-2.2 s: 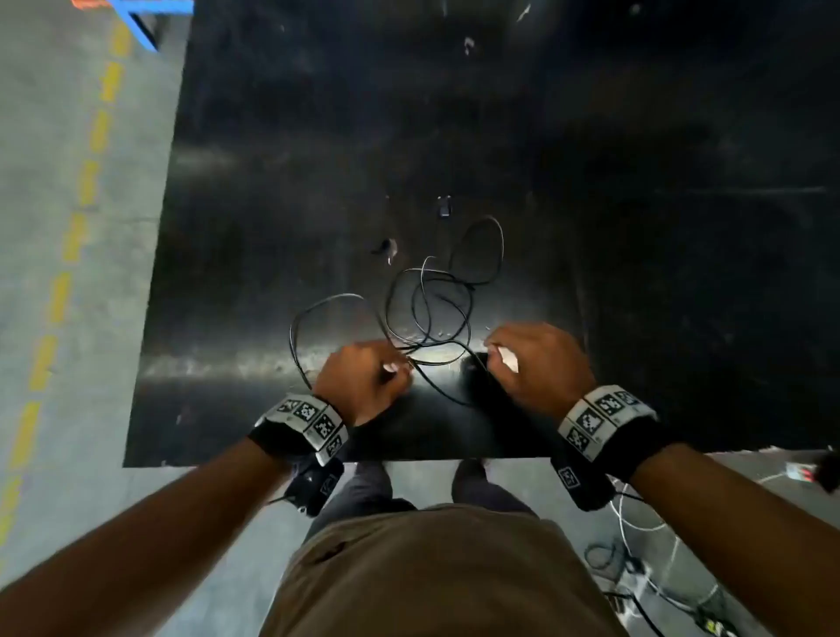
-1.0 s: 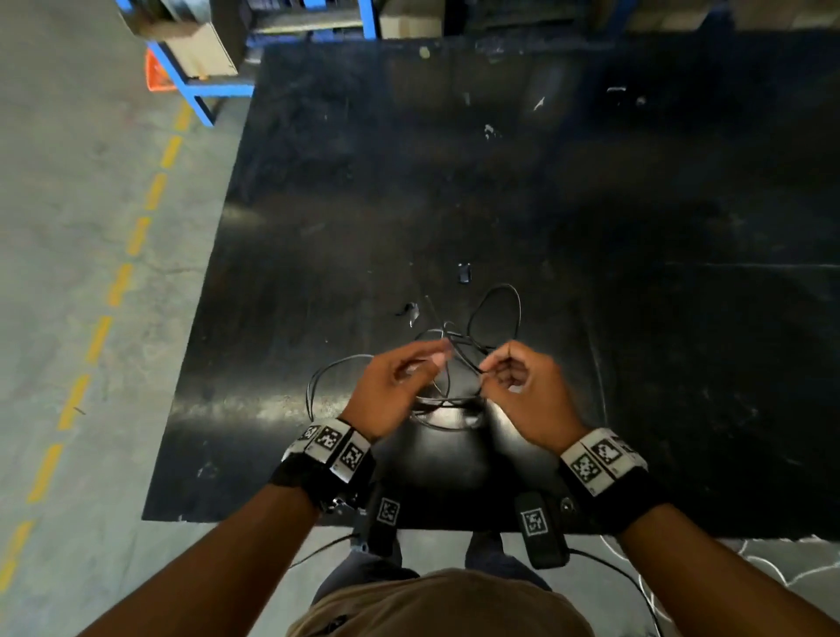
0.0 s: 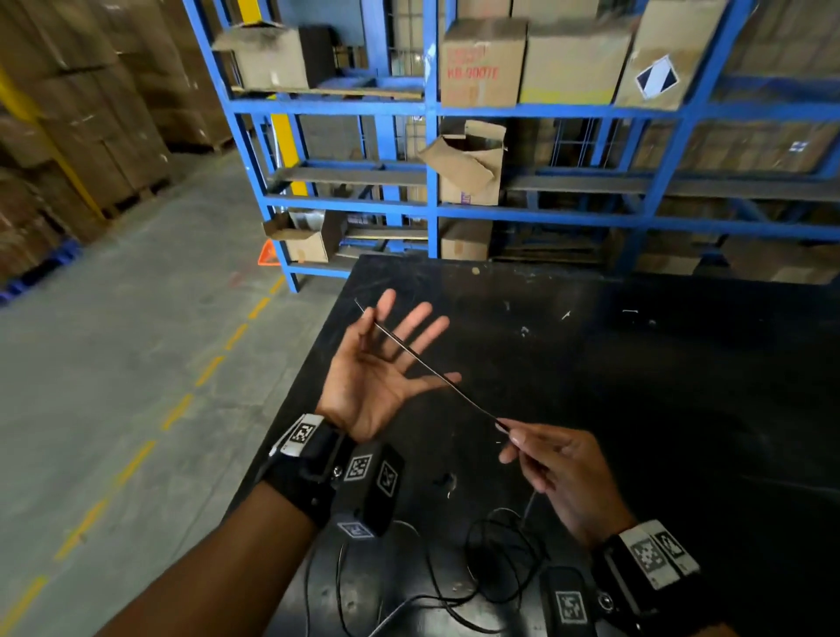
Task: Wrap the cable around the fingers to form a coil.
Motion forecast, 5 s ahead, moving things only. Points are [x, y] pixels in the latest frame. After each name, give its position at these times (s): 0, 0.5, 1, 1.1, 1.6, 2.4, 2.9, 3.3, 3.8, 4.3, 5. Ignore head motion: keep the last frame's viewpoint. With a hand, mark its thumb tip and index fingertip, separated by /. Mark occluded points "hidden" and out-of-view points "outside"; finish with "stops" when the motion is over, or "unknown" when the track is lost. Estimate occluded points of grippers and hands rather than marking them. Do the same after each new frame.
black cable: [459, 391] [440, 369] [468, 429] [467, 422] [416, 320] [406, 312] [460, 411] [430, 340] [419, 323] [449, 401] [409, 311]
left hand: [377, 315]/[399, 298] [349, 277]/[371, 255] [483, 397]/[516, 400] [478, 389]/[506, 393] [376, 262]/[404, 243] [371, 247]/[409, 228] [475, 379]/[500, 388] [415, 302]/[444, 291] [398, 270]/[443, 259] [456, 366]/[482, 372] [383, 260]/[425, 247]
right hand: [526, 431]/[502, 418] [522, 428]/[515, 421] [510, 341]/[506, 336] [495, 345]/[491, 338] [492, 394]/[480, 378] [487, 409]/[480, 411] [491, 321]/[488, 318] [467, 363]/[457, 355] [496, 403]/[488, 400] [470, 333]/[468, 330] [489, 396]/[482, 396]

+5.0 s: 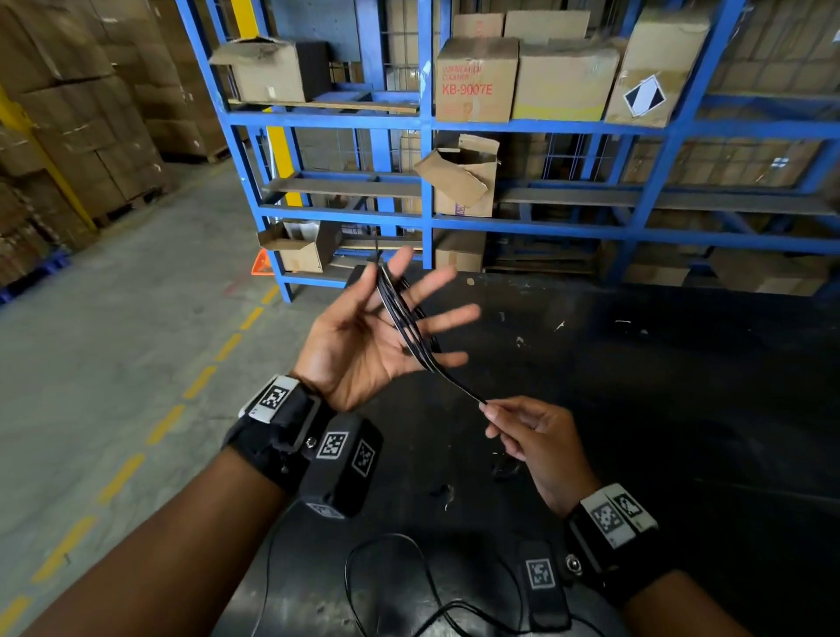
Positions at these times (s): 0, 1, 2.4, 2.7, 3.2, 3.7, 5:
black cable: [409, 324] [442, 395] [404, 316] [431, 389] [456, 440] [419, 345] [441, 405]
left hand: [386, 276]/[427, 263] [457, 391]/[462, 416] [374, 272]/[416, 257] [425, 341]/[470, 342] [467, 405]/[490, 412] [392, 304]/[426, 289] [437, 366]/[462, 375]
right hand: [489, 409]/[482, 410] [472, 374]/[473, 382] [488, 436]/[480, 433] [510, 386]/[512, 396] [486, 376]/[485, 378] [485, 429]/[469, 416] [480, 393]/[470, 380]

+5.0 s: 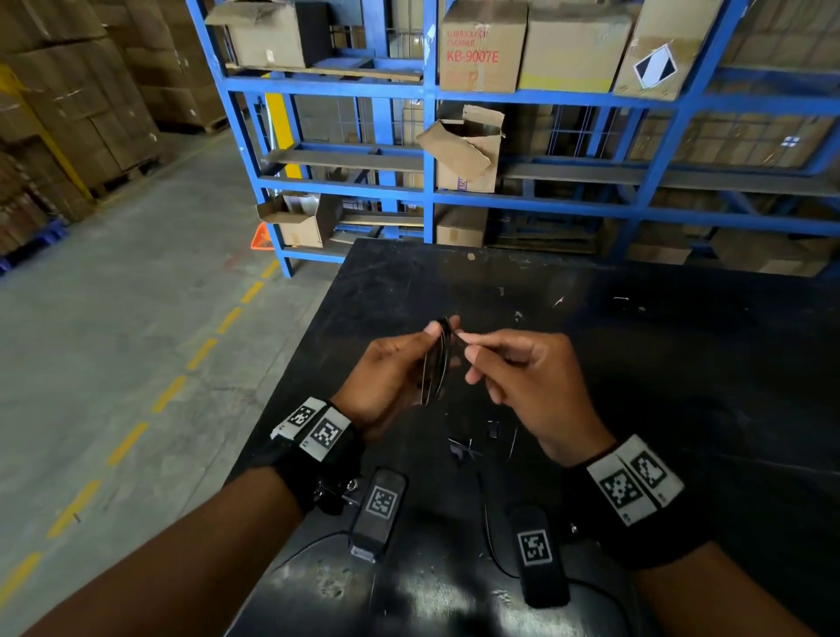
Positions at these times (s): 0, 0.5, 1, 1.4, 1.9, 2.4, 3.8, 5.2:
black cable: [437, 361] [420, 283] [454, 390] [450, 377] [435, 306] [430, 342] [425, 311] [432, 318]
left hand: [434, 324]/[458, 335] [391, 242]/[433, 230] [461, 360]/[491, 376] [460, 364]/[461, 399] [411, 273]/[445, 260] [424, 296]/[469, 297] [409, 262]/[456, 256] [403, 283]/[435, 265]
right hand: [476, 350]/[465, 337] [481, 383]/[465, 380] [495, 356]/[497, 353] [477, 336]/[475, 333] [483, 373]/[478, 370] [502, 370]/[499, 369] [498, 365]/[495, 367] [471, 370]/[468, 370]

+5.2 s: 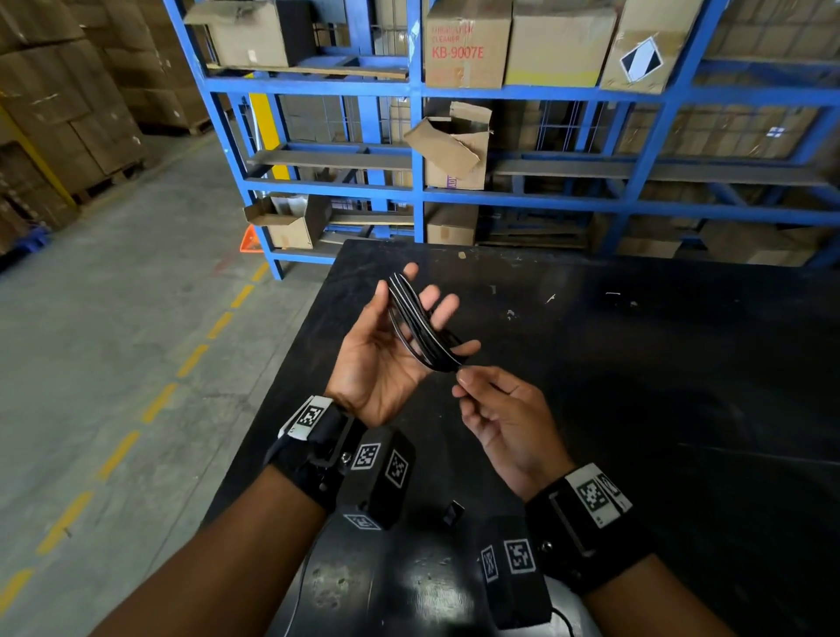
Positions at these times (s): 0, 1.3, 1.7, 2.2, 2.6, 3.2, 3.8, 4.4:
black cable: [420, 324] [437, 392] [449, 431] [456, 420] [467, 408] [469, 385] [457, 409] [382, 494]
left hand: [389, 289]/[422, 270] [387, 357]/[439, 373] [465, 388]/[464, 390] [461, 382]/[460, 386] [451, 368]/[448, 375] [445, 354]/[453, 351] [443, 376]/[452, 377] [369, 463]/[377, 461]
right hand: [462, 378]/[458, 376] [472, 389]/[478, 374] [469, 404]/[467, 387] [473, 394]/[473, 375] [485, 379]/[489, 361] [474, 362]/[487, 335] [471, 384]/[474, 371] [451, 531]/[464, 521]

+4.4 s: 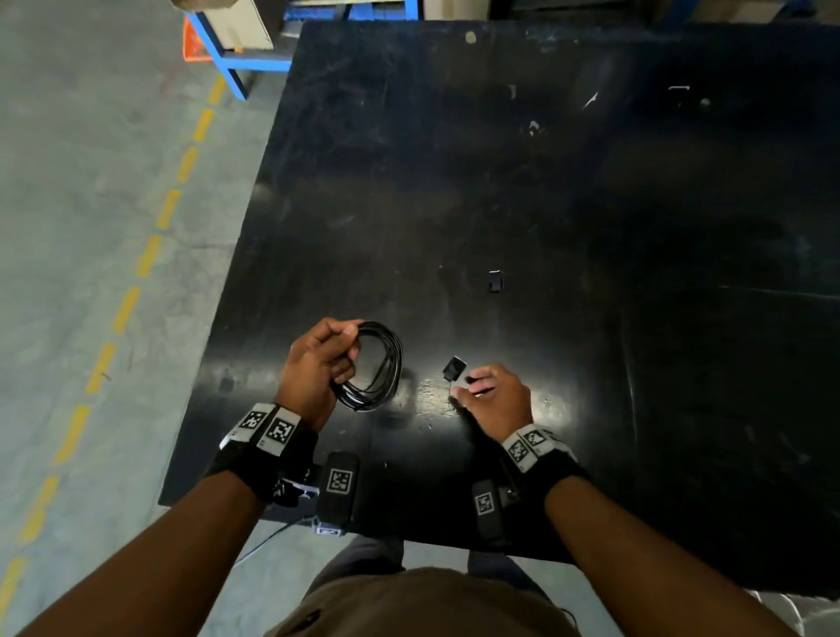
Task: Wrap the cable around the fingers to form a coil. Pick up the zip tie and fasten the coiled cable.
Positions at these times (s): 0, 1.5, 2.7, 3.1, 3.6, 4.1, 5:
black cable: [370, 365] [394, 339] [439, 334] [440, 345] [436, 354] [429, 362] [436, 288]
short black cable tie: [455, 370] [405, 357] [447, 269] [462, 281] [462, 291] [461, 302] [401, 223]
left hand: [352, 332]/[360, 331] [378, 303]/[376, 311] [433, 293]/[428, 283] [433, 296]/[449, 298] [434, 305]/[445, 314] [445, 319]/[438, 324] [392, 244]/[396, 263]
right hand: [452, 390]/[466, 379] [434, 359]/[438, 357] [458, 319]/[472, 310] [467, 316]/[478, 313] [473, 299]/[481, 297] [464, 311]/[476, 276] [458, 312]/[454, 307]

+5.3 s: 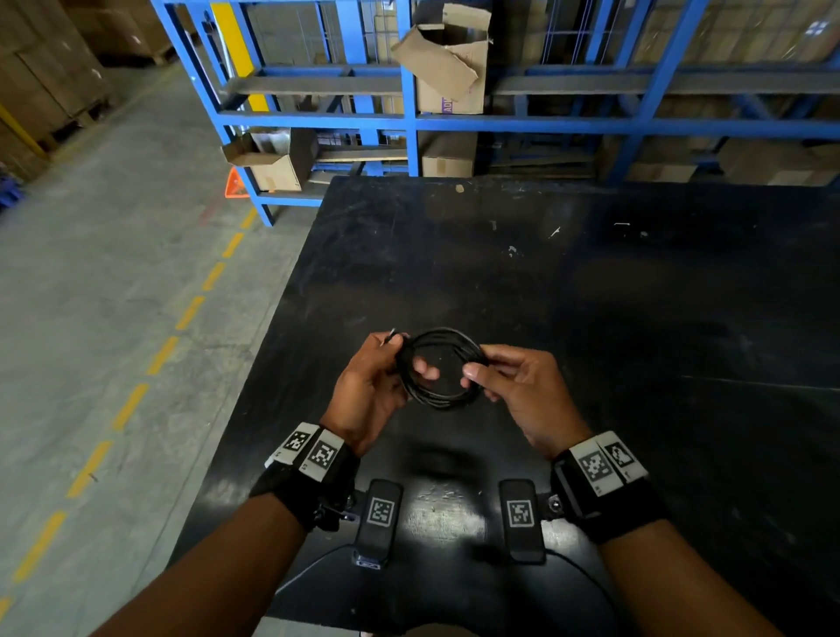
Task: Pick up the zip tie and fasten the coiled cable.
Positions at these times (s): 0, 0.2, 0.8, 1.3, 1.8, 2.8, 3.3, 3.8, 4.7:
black cable: [441, 368] [442, 393] [448, 379] [454, 390] [425, 408] [429, 362] [445, 367] [440, 381] [443, 404]
short black cable tie: [394, 343] [393, 400] [415, 414] [429, 428] [405, 444] [420, 396] [434, 407] [440, 424] hidden
short black cable tie: hidden hidden hidden [489, 354] [489, 354] [474, 338] [457, 354] [449, 345] [466, 380]
left hand: [397, 339]/[410, 342] [431, 337]/[435, 351] [436, 338]/[455, 345] [441, 350]/[461, 352] [417, 377]/[417, 393] [412, 338]/[420, 342] [427, 337]/[429, 343] [431, 348]/[444, 352] [447, 381]/[447, 387]
right hand: [467, 369]/[461, 357] [462, 380]/[457, 378] [464, 357]/[463, 343] [465, 367]/[467, 355] [492, 386]/[491, 384] [479, 358]/[482, 346] [451, 372]/[452, 361] [459, 378]/[460, 373] [470, 392]/[480, 374]

